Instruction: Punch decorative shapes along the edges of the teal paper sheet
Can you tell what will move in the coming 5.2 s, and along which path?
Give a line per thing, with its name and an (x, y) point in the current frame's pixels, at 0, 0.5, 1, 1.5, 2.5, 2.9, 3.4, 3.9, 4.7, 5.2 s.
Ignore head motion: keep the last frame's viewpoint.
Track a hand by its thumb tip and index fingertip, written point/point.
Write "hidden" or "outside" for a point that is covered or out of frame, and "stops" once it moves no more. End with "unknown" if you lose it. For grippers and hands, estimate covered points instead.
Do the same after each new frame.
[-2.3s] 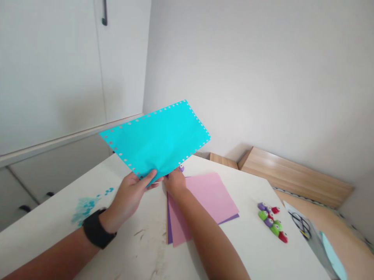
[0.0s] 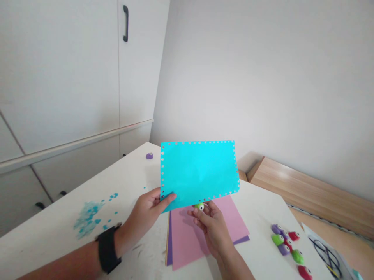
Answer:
teal paper sheet: (199, 171) (198, 170) (197, 168) (202, 170) (206, 174) (205, 174) (206, 174) (205, 174) (172, 150) (172, 150)
green craft punch: (200, 206) (199, 204) (200, 202) (198, 206) (196, 208) (197, 208) (198, 207) (196, 206) (191, 187) (183, 182)
left hand: (175, 197)/(176, 197) (174, 198)/(169, 203) (172, 198)/(161, 207) (174, 199)/(167, 205) (176, 200)/(176, 199) (177, 203)/(177, 202) (176, 203)/(169, 208) (177, 201)/(174, 204) (158, 176)/(159, 173) (161, 179)/(161, 172)
right hand: (196, 208)/(198, 203) (202, 208)/(200, 202) (203, 209)/(201, 200) (199, 214)/(198, 206) (197, 215)/(196, 211) (199, 215)/(197, 210) (200, 211)/(197, 212) (197, 212)/(195, 209) (189, 189)/(191, 186) (200, 180)/(201, 177)

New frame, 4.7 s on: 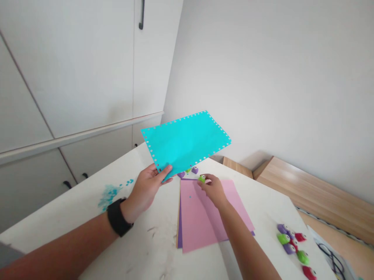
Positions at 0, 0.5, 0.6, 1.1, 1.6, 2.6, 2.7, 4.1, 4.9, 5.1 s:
teal paper sheet: (186, 142) (186, 142) (187, 144) (206, 164) (208, 163) (208, 156) (208, 155) (207, 153) (215, 169) (215, 170)
green craft punch: (202, 180) (193, 176) stops
purple craft punch: (289, 248) (289, 248) (289, 248) (289, 248) (288, 246) (203, 194) stops
left hand: (172, 167)/(172, 164) (175, 170)/(174, 163) (177, 170)/(176, 163) (187, 185)/(188, 176) (186, 184)/(187, 177) (183, 184)/(184, 186) (183, 184)/(183, 185) (187, 190)/(192, 183) stops
right hand: (198, 181)/(200, 179) (209, 174)/(211, 170) (233, 179)/(232, 176) (301, 256)/(295, 243) (286, 248)/(289, 244) (202, 196)/(208, 196) (201, 197)/(208, 197) (206, 198)/(210, 197) (204, 199)/(208, 192) (205, 199)/(204, 196)

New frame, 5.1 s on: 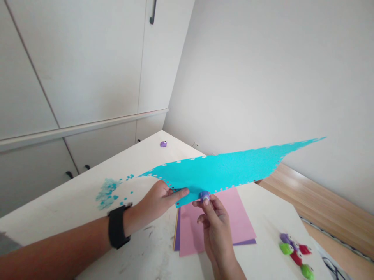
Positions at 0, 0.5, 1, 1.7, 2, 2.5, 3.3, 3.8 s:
teal paper sheet: (219, 171) (217, 168) (217, 165) (216, 165) (216, 165) (216, 163) (190, 140) (191, 141)
purple craft punch: (205, 196) (202, 198) (201, 199) (202, 200) (203, 199) (203, 198) (218, 193) (193, 186)
left hand: (190, 192)/(196, 184) (189, 189)/(194, 188) (189, 190)/(188, 191) (189, 191)/(186, 192) (191, 191)/(187, 193) (191, 191)/(191, 191) (181, 172)/(180, 171) (180, 173)/(180, 173)
right hand: (206, 200)/(206, 198) (203, 203)/(201, 202) (201, 203)/(199, 201) (203, 202)/(200, 201) (204, 201)/(201, 200) (204, 199)/(200, 200) (219, 194)/(218, 194) (192, 189)/(193, 184)

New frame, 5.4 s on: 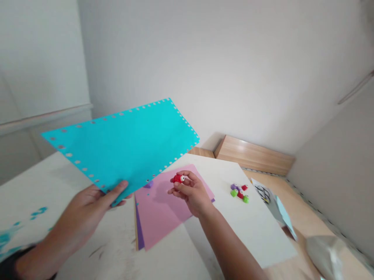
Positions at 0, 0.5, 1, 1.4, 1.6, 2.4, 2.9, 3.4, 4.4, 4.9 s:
teal paper sheet: (129, 146) (139, 149) (139, 149) (140, 145) (139, 144) (153, 146) (161, 151) (155, 151) (153, 151) (160, 156)
red craft punch: (178, 180) (138, 191) (135, 193) (138, 192) (137, 192) (136, 195) (133, 199) (133, 199) (136, 198) (138, 198)
left hand: (130, 183)/(129, 180) (126, 186)/(127, 188) (128, 188)/(130, 185) (128, 189)/(131, 184) (127, 189)/(128, 189) (129, 190)/(131, 188) (129, 189)/(131, 188) (130, 189)/(127, 192) (136, 194)/(135, 195) (137, 195)/(140, 189)
right hand: (176, 184)/(179, 175) (154, 191)/(153, 187) (150, 193)/(151, 189) (151, 193)/(151, 189) (150, 195)/(151, 190) (147, 199)/(150, 192) (144, 202)/(147, 196) (145, 202)/(147, 196) (147, 200)/(149, 199) (149, 198)/(147, 201)

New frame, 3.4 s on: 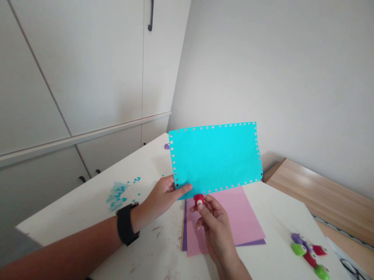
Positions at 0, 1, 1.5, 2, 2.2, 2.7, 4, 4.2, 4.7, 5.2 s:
teal paper sheet: (216, 158) (214, 158) (220, 165) (218, 169) (217, 171) (208, 158) (198, 156) (197, 157) (200, 163) (197, 161)
left hand: (192, 186)/(188, 187) (196, 193)/(193, 193) (197, 195)/(199, 189) unknown
right hand: (201, 205)/(202, 198) (203, 203)/(203, 203) (205, 203)/(202, 204) (202, 204)/(202, 200) (206, 201)/(205, 198) (205, 201)/(204, 196) (203, 203)/(200, 199) (203, 204)/(200, 201) (202, 205)/(200, 205) (202, 205)/(201, 206)

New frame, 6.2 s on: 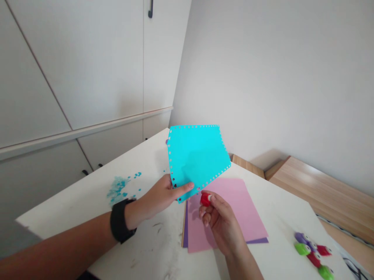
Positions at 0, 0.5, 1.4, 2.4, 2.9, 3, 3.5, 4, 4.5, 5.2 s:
teal paper sheet: (196, 156) (190, 147) (179, 137) (179, 138) (178, 137) (178, 138) (178, 138) (178, 138) (203, 150) (224, 165)
red craft punch: (206, 199) (213, 195) (190, 188) (205, 183) (209, 183) (210, 181) (209, 178) (206, 179) hidden hidden
left hand: (194, 184)/(196, 181) (192, 177)/(190, 180) (181, 170)/(178, 175) (181, 170)/(182, 172) (182, 170)/(182, 172) (182, 170)/(183, 173) (182, 169)/(181, 173) (182, 169)/(180, 173) (191, 187)/(195, 181) (194, 189)/(190, 191)
right hand: (213, 195)/(205, 193) (219, 189)/(209, 194) (192, 184)/(193, 194) (211, 175)/(205, 188) (212, 177)/(213, 188) (211, 177)/(213, 189) (212, 171)/(210, 182) (206, 175)/(208, 181) (253, 175)/(234, 179) (250, 187)/(243, 187)

